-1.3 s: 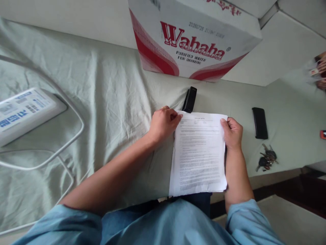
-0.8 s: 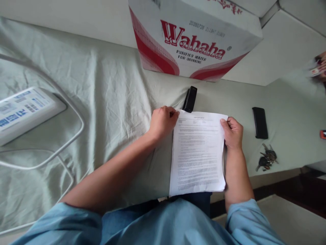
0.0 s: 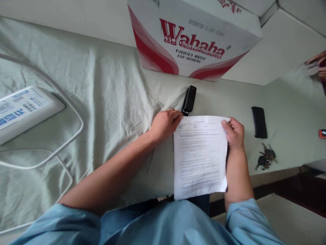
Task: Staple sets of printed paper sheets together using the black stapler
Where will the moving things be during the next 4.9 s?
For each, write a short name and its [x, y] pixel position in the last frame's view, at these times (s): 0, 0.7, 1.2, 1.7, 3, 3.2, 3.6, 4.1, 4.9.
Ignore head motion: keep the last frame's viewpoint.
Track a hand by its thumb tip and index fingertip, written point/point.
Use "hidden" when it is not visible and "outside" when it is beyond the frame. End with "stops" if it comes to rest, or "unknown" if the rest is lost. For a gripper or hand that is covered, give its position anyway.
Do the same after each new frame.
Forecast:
stack of printed paper sheets: [200, 157] [200, 154] [199, 154] [196, 153] [204, 150] [204, 150] [204, 150] [207, 160] [197, 130]
left hand: [181, 116]/[184, 118] [178, 113]/[178, 111] [176, 114]/[178, 112] [176, 110]/[179, 109] [190, 109]/[193, 103] [189, 109]/[193, 103] [188, 110]/[192, 104] [186, 107]/[191, 96] [189, 106]/[187, 109]
right hand: [222, 121]/[221, 122] [224, 119]/[221, 120] [222, 118]/[220, 121] [220, 119]/[218, 122] [227, 115]/[225, 117] [226, 115]/[224, 118] [226, 115]/[224, 117] [228, 132]/[227, 131] [231, 119]/[228, 114]

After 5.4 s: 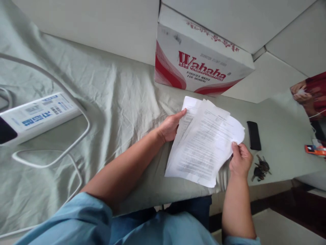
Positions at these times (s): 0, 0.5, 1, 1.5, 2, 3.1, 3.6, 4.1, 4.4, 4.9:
stack of printed paper sheets: [203, 142] [207, 144] [203, 142] [209, 141] [203, 143] [210, 124] [230, 143] [231, 142] [222, 146] [218, 155]
left hand: [188, 109]/[194, 120] [186, 106]/[197, 117] [188, 112]/[196, 118] [187, 110]/[196, 118] [186, 106]/[198, 116] [183, 103]/[197, 110] [188, 136]/[190, 129] [194, 131]/[183, 131] [198, 132]/[183, 134] [193, 130]/[186, 135]
right hand: [234, 143]/[232, 144] [235, 139]/[234, 137] [229, 134]/[229, 133] [241, 135]/[241, 137] [228, 130]/[228, 131] [217, 171]/[216, 149] unknown

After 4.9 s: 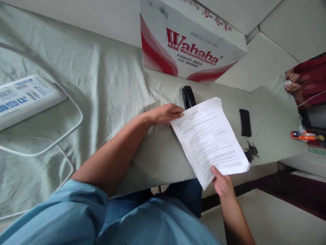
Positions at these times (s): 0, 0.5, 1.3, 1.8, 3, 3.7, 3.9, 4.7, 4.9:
stack of printed paper sheets: [210, 141] [207, 145] [215, 141] [215, 139] [205, 130] [195, 136] [197, 138] stops
black stapler: [188, 97] [188, 97] [188, 97] [189, 98] [186, 88] stops
left hand: [185, 117]/[178, 122] [184, 115]/[182, 120] [175, 104]/[188, 98] [175, 112]/[193, 108] [190, 110]/[193, 110] [188, 104]/[189, 112] [184, 100]/[190, 110] [179, 96]/[193, 106] [183, 100]/[193, 109]
right hand: [212, 166]/[215, 155] [208, 170]/[211, 159] [213, 164]/[218, 156] [212, 161]/[216, 152] [207, 160]/[208, 150] [215, 135]/[218, 127] [219, 135]/[219, 132] [223, 132]/[222, 128] [222, 131]/[221, 126]

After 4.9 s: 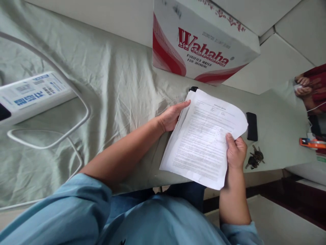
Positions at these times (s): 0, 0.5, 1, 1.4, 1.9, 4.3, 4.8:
stack of printed paper sheets: [204, 139] [202, 136] [203, 136] [200, 135] [199, 135] [219, 139] [214, 148]
left hand: [190, 101]/[199, 110] [189, 102]/[198, 109] [189, 99]/[200, 108] [189, 98]/[200, 107] [191, 103]/[197, 109] [200, 117]/[185, 121] [198, 131]/[197, 129]
right hand: [228, 134]/[227, 128] [229, 133]/[226, 131] [231, 133]/[228, 134] [226, 130]/[223, 130] [224, 130]/[221, 130] [215, 172]/[218, 156] [218, 172]/[223, 160]

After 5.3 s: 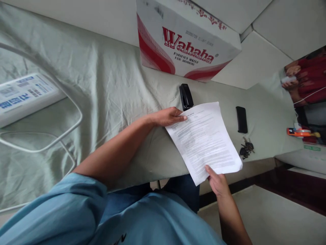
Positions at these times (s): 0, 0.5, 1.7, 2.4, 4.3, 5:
stack of printed paper sheets: [204, 142] [212, 140] [211, 135] [198, 126] [190, 131] [192, 125]
black stapler: [186, 97] [186, 97] [186, 95] [182, 87] stops
left hand: [189, 123]/[179, 126] [184, 116]/[186, 107] [174, 111]/[191, 106] [186, 103]/[187, 109] [173, 91]/[184, 101] [176, 93]/[185, 96]
right hand: [206, 166]/[209, 156] [212, 163]/[213, 156] [208, 158]/[210, 150] [210, 156]/[210, 148] [212, 121]/[212, 123] [213, 119]/[211, 118]

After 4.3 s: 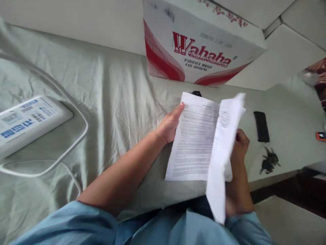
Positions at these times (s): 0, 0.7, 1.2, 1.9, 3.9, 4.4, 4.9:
stack of printed paper sheets: [205, 144] [206, 138] [208, 141] [206, 136] [225, 157] [229, 137] [233, 142]
left hand: [185, 102]/[196, 111] [190, 105]/[198, 106] [191, 107]/[197, 108] [189, 106]/[200, 110] [197, 136]/[201, 130] unknown
right hand: [228, 131]/[228, 133] [230, 130]/[227, 128] [229, 131]/[225, 128] [234, 132]/[233, 133] [239, 173]/[239, 164] [243, 163]/[247, 152] [238, 169]/[244, 157]

